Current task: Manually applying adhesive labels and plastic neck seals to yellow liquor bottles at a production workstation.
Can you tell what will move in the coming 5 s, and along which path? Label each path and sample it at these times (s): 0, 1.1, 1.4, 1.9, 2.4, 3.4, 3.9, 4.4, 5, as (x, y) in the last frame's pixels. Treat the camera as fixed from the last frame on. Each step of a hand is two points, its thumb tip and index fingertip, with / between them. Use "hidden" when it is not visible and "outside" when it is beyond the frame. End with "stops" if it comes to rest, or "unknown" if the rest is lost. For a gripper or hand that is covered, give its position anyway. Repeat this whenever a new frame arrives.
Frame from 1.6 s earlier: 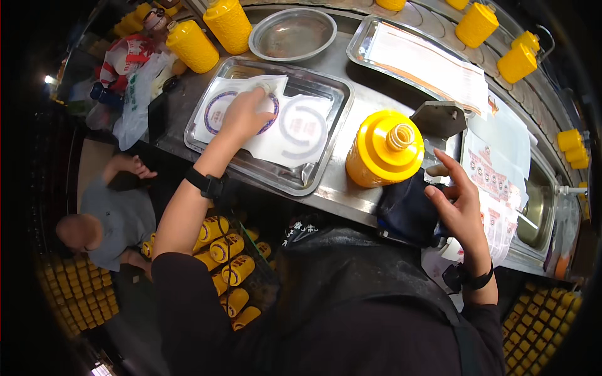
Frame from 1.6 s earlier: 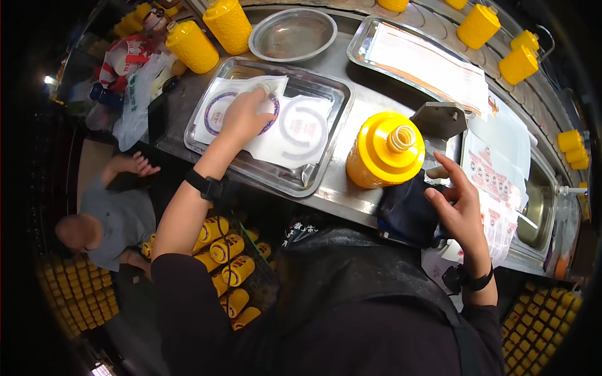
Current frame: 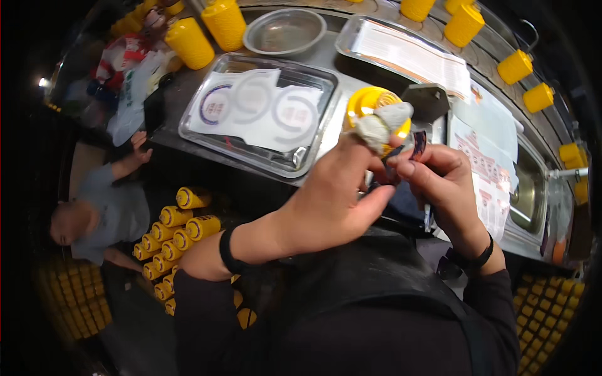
yellow embossed liquor bottle: (371, 109) (371, 109) (371, 109) (371, 109) (374, 123) (371, 122) (367, 120) stops
curved blue patterned decal strip: (403, 153) (376, 159) (378, 135) (376, 134) (375, 134) (371, 134) (370, 133) (369, 133) (370, 138)
left hand: (380, 187)/(394, 141) (341, 151)/(332, 124) (351, 124)/(343, 96) (350, 119)/(334, 77) (360, 127)/(341, 77) (357, 111)/(344, 72) (349, 100)/(348, 79) (354, 93)/(355, 83) (365, 91)/(357, 87)
right hand: (401, 164)/(392, 159) (411, 160)/(406, 148) (413, 136)/(412, 118) (408, 127)/(409, 95) (390, 134)/(409, 82) (389, 139)/(415, 82) (389, 140)/(416, 84) (389, 141)/(414, 84) (388, 148)/(415, 89)

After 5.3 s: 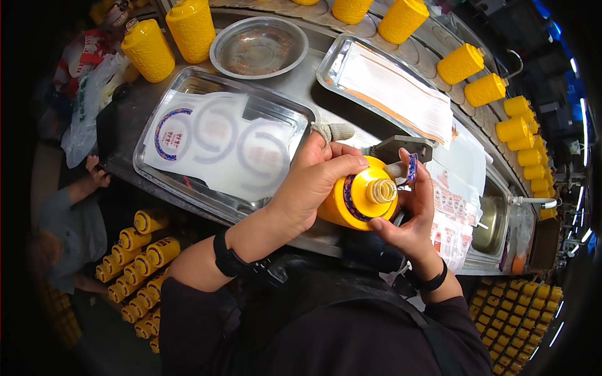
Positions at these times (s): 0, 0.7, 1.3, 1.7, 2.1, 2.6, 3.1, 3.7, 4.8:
left hand: (362, 159)/(351, 142) (342, 177)/(338, 140) (353, 179)/(360, 167) (333, 223)/(330, 198) (349, 239)/(333, 230) (371, 216)/(352, 160) (349, 220)/(357, 152) (348, 216)/(353, 154) (344, 240)/(356, 215)
right hand: (371, 221)/(406, 154) (369, 217)/(405, 151) (368, 216)/(403, 150) (368, 214)/(402, 149) (380, 207)/(401, 150) (393, 194)/(420, 138) (374, 220)/(408, 150) (373, 219)/(405, 149) (380, 214)/(407, 150)

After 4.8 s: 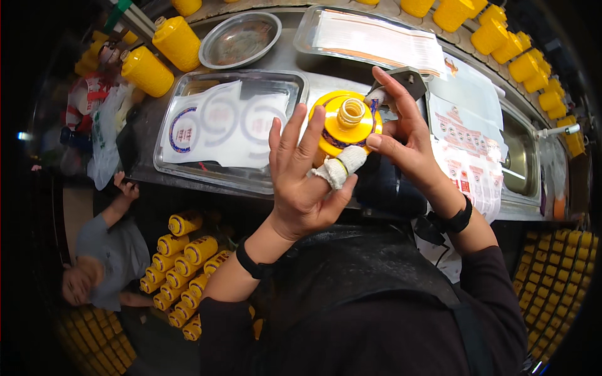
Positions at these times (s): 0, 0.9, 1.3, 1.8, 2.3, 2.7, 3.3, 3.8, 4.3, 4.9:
curved blue patterned decal strip: (350, 146) (356, 142) (357, 139) (354, 140) (353, 143) (356, 139) (354, 142) (353, 147) (348, 151) (335, 150)
left hand: (343, 176)/(345, 143) (337, 162)/(329, 96) (337, 154)/(326, 96) stops
right hand: (373, 140)/(382, 74) (363, 149)/(363, 108) (366, 120)/(355, 100) (360, 124)/(353, 103) (361, 132)/(354, 108) (357, 148)/(355, 108) (361, 139)/(355, 106) (380, 184)/(358, 165) (371, 136)/(363, 99) (381, 178)/(366, 151)

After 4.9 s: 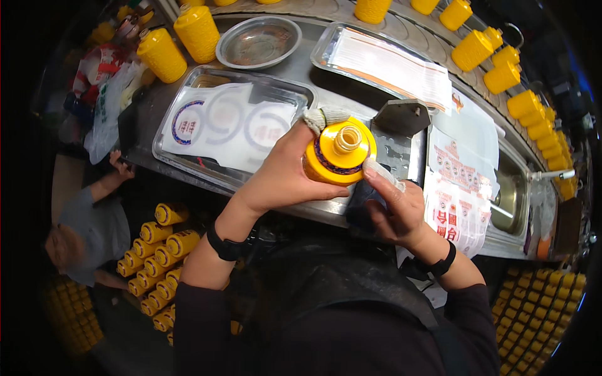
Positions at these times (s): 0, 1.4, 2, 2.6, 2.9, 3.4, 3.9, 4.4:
yellow embossed liquor bottle: (339, 152) (354, 155) (347, 144) (337, 152) (334, 150) (322, 143) (368, 177) (385, 175)
curved blue patterned decal strip: (335, 169) (330, 159) (326, 140) (329, 167) (334, 166) (326, 156) (392, 114) (406, 124)
left hand: (347, 184)/(339, 120) (345, 186)/(323, 110) (348, 187)/(325, 109) (342, 184)/(331, 120) (343, 187)/(326, 122) (341, 188)/(310, 123) (386, 180)/(380, 125) (409, 165)/(387, 138)
right hand: (373, 202)/(365, 175) (355, 114)/(334, 115) (362, 182)/(337, 176) (362, 191)/(367, 131) (355, 187)/(364, 128) (348, 237)/(327, 223) (374, 231)/(422, 167) (391, 221)/(428, 171)

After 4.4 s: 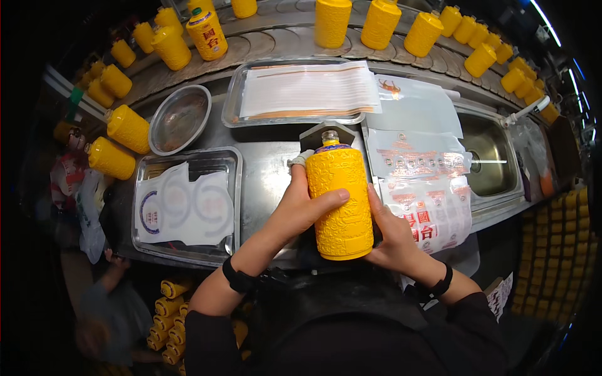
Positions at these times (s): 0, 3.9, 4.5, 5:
right hand: (353, 247)/(372, 187) (483, 173)/(483, 162) (484, 178)/(483, 169) (487, 184)/(486, 173)

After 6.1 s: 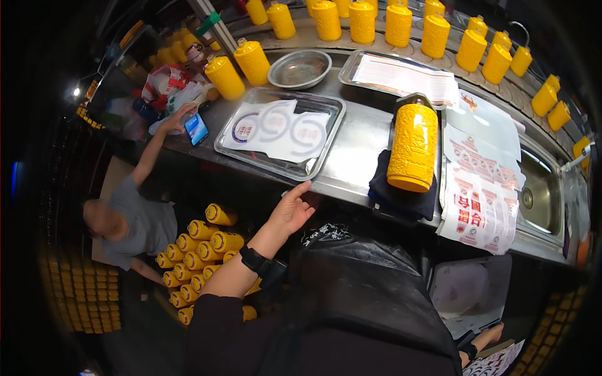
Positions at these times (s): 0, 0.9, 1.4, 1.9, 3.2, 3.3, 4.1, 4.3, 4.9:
left hand: (308, 183)/(311, 184) (308, 160)/(311, 160) (438, 249)/(436, 253) (441, 246)/(439, 252) (438, 248)/(438, 256) (438, 247)/(437, 256) (437, 246)/(434, 256) (436, 248)/(432, 257) (370, 177)/(369, 182)
right hand: (503, 322)/(498, 324) (455, 363)/(453, 362) (457, 369)/(454, 371) outside outside outside outside outside outside

